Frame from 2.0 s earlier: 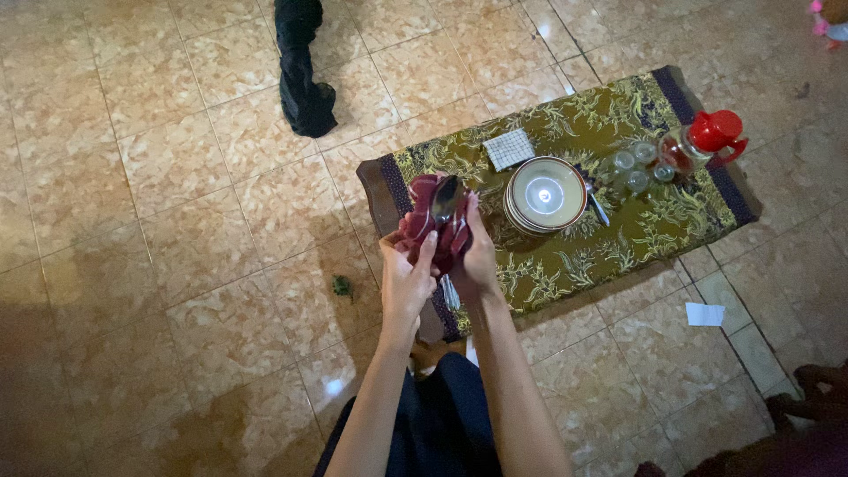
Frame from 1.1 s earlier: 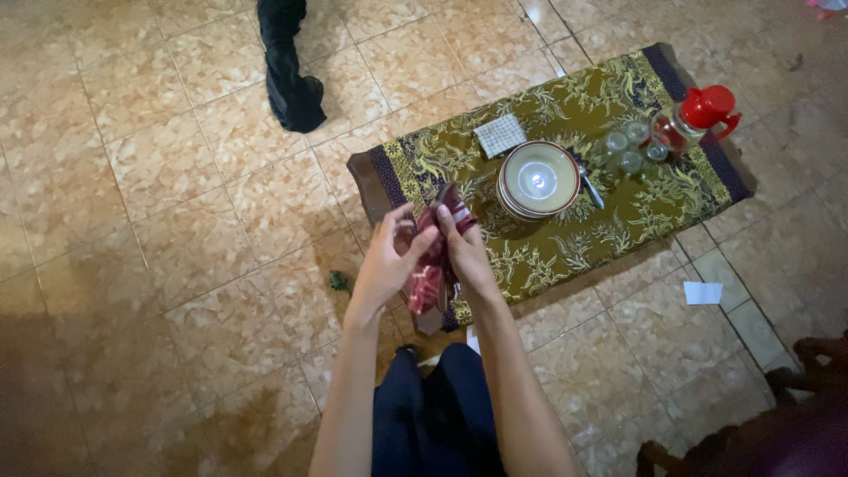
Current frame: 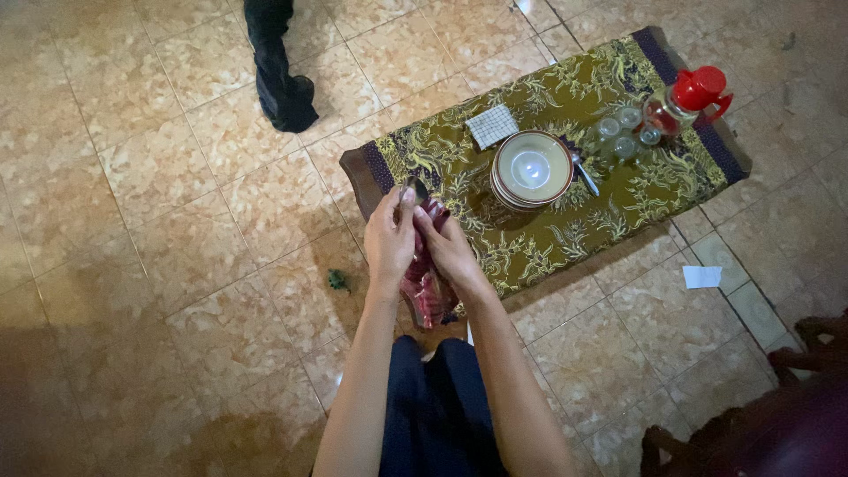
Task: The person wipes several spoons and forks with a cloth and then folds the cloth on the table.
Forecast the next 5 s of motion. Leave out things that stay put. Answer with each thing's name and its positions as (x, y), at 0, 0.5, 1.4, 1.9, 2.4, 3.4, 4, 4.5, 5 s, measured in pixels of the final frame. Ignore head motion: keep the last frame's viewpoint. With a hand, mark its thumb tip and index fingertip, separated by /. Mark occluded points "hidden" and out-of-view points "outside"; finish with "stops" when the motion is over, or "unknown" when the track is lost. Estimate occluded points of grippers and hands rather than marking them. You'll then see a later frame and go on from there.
red and white checked cloth: (425, 272) (434, 271) (452, 285) (477, 308) (538, 340) (651, 264) (612, 231) stops
metal spoon: (417, 207) (422, 204) (441, 223) (456, 228) (491, 244) (596, 228) (571, 205) (558, 213) (553, 208)
left hand: (410, 192)/(407, 189) (418, 184)/(413, 178) (429, 186)/(433, 188) (441, 183)/(453, 186) (466, 203)/(479, 205) (567, 222)/(574, 224) (559, 210)/(560, 217) (536, 236)/(532, 236) (543, 231)/(540, 228)
right hand: (419, 212)/(407, 223) (427, 216)/(421, 232) (443, 239)/(438, 251) (470, 265)/(463, 276) (540, 297)/(533, 294) (604, 237)/(605, 241) (575, 220)/(577, 216) (567, 215)/(569, 209) (562, 215)/(562, 205)

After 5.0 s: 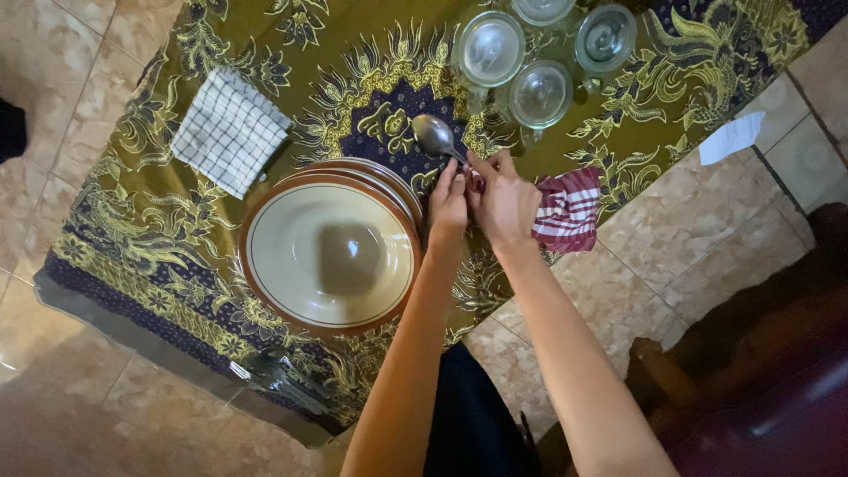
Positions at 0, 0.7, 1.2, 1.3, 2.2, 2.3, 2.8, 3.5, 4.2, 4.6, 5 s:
red and white checked cloth: (562, 211) (562, 210) (553, 272) (545, 297) (392, 391) (394, 387) (405, 390) (363, 431) outside outside outside
metal spoon: (458, 156) (460, 156) (453, 191) stops
metal spoon: hidden hidden hidden hidden (302, 337) (302, 337) (319, 337) (320, 357) outside outside outside
left hand: (460, 176)/(458, 159) (463, 179)/(455, 160) (466, 225)/(465, 202) (466, 241)/(470, 220) (316, 351)/(321, 331) (323, 349)/(327, 327) (339, 354)/(341, 329) (325, 363)/(336, 346) outside outside outside
right hand: (473, 178)/(470, 155) (475, 182)/(474, 146) (480, 232)/(497, 217) (478, 251)/(491, 243) (319, 362)/(335, 353) (322, 357)/(335, 344) (336, 357)/(350, 346) (335, 391)/(344, 376) outside outside outside

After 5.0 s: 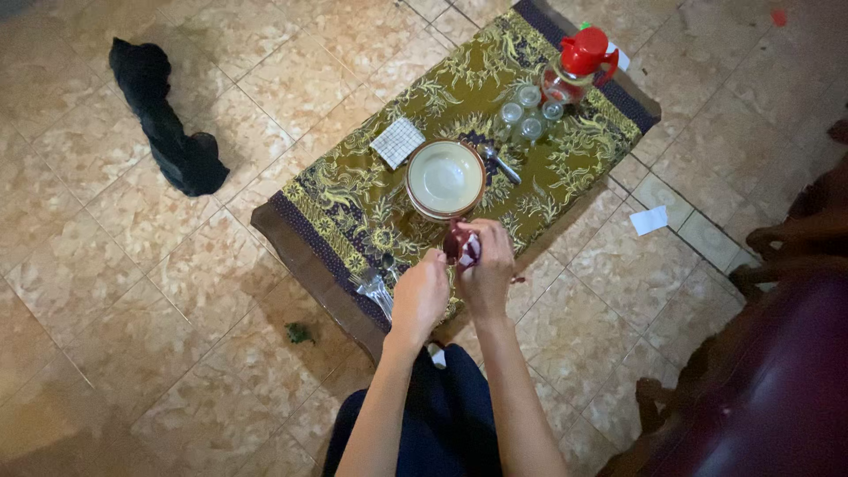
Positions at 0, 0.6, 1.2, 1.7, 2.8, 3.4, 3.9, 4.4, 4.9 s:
red and white checked cloth: (465, 248) (477, 229) (479, 220) (449, 227) (452, 285) (450, 277) (441, 270) (438, 274) (451, 295)
metal spoon: (447, 253) (452, 244) (464, 235) (449, 236) (448, 229) (437, 224) (422, 218) (405, 219) (406, 218)
left hand: (442, 258)/(440, 263) (443, 247)/(445, 252) (456, 238)/(457, 248) (440, 228)/(425, 229) (454, 221)/(447, 214) (431, 200)/(431, 193) (409, 189)/(416, 190) (385, 183)/(400, 187) (375, 173)/(403, 174)
right hand: (456, 237)/(462, 225) (474, 217)/(479, 208) (533, 203)/(472, 188) (480, 208)/(439, 199) (456, 220)/(451, 213) (444, 222)/(439, 219) (438, 230)/(431, 226) (430, 240)/(428, 251) (440, 243)/(442, 255)

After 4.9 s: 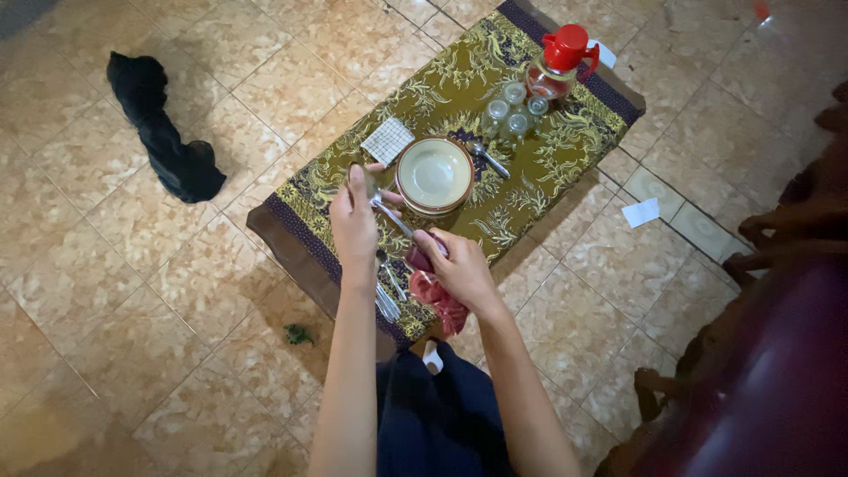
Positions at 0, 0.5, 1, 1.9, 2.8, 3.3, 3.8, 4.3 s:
red and white checked cloth: (433, 285) (442, 302) (452, 300) (547, 211) (533, 218) (534, 223) (536, 226) (527, 264)
metal spoon: (386, 211) (408, 218) (371, 227) (502, 146) (483, 170) (483, 175) stops
left hand: (352, 167)/(382, 168) (376, 195)/(397, 195) (343, 210)/(361, 206) (467, 184)/(467, 188) (487, 224)/(481, 220) (490, 228)/(482, 225) (495, 239)/(490, 236) (485, 263)/(485, 259)
right hand: (421, 234)/(423, 247) (438, 235)/(447, 277) (446, 251)/(449, 256) (501, 208)/(502, 198) (490, 211)/(489, 201) (495, 216)/(493, 205) (496, 223)/(506, 207) (487, 246)/(492, 239)

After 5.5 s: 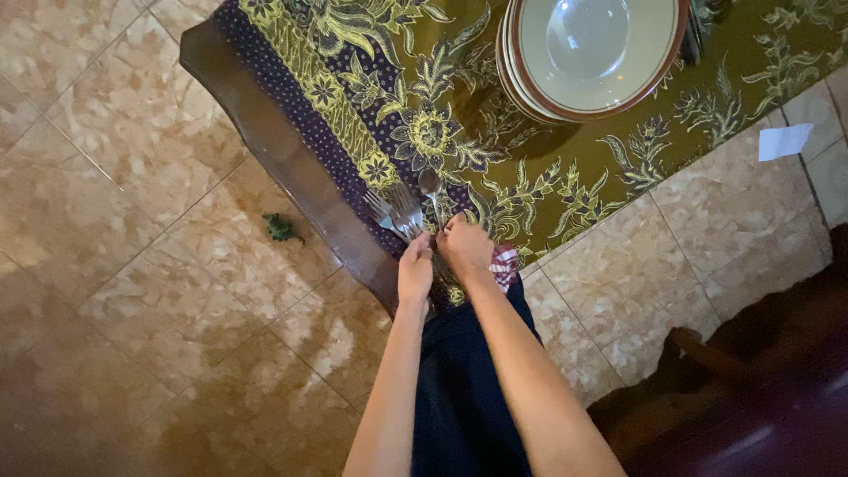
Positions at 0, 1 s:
red and white checked cloth: (502, 266) (481, 417)
metal spoon: (436, 211) (452, 248)
left hand: (426, 249)/(426, 234) (452, 269)/(474, 268)
right hand: (439, 233)/(452, 229) (471, 360)/(476, 339)

